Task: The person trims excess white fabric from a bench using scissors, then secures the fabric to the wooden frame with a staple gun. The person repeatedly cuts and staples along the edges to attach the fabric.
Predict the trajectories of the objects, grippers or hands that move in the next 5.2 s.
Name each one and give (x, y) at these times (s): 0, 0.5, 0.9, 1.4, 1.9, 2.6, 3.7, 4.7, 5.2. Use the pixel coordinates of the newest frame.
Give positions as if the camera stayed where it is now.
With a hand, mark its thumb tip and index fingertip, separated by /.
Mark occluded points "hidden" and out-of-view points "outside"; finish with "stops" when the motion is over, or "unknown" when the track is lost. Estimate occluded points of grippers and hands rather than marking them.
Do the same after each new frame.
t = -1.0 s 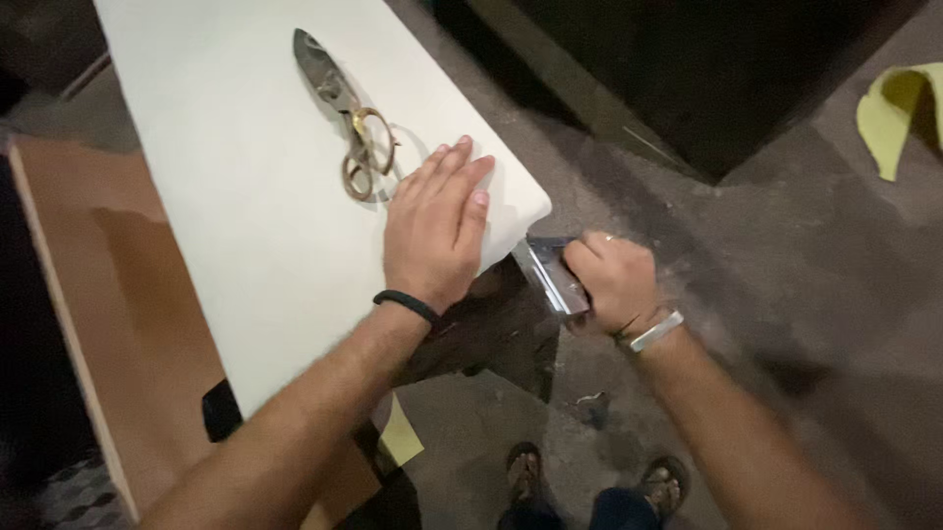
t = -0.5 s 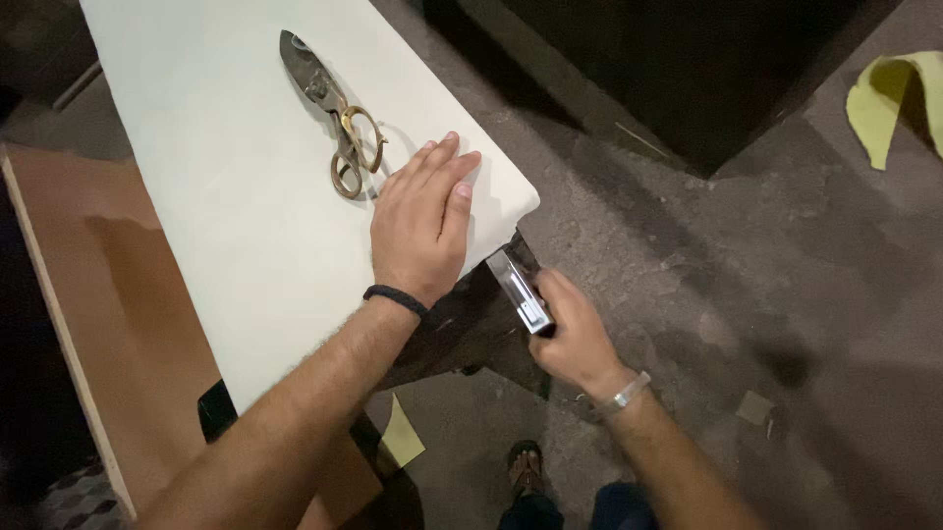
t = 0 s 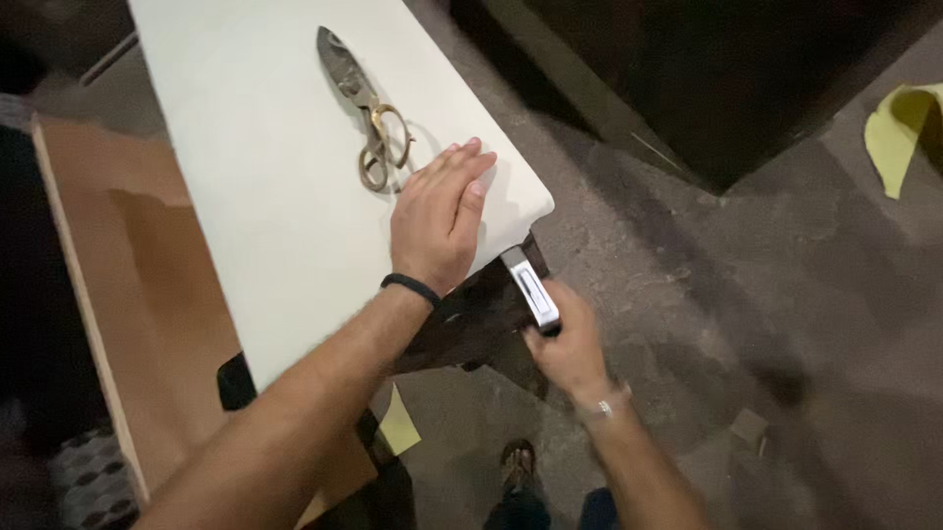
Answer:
large brass-handled scissors: (368, 109) (368, 109) (368, 109) (368, 109) (368, 109) (368, 109) (368, 105) (356, 171) outside
metal staple gun: (532, 290) (618, 403) (619, 405) (529, 344) (471, 323) (467, 322) (663, 341) outside outside
left hand: (476, 185)/(489, 159) (471, 176)/(484, 158) (452, 145)/(483, 149) (437, 150)/(472, 158) (400, 145)/(447, 151) (400, 151)/(443, 159) (389, 166)/(388, 157) (373, 155)/(328, 159) outside
right hand: (526, 331)/(535, 292) (608, 453)/(603, 410) (594, 404)/(583, 388) (528, 351)/(520, 334) (453, 334)/(466, 313) (445, 336)/(467, 317) (658, 376)/(660, 358) outside outside

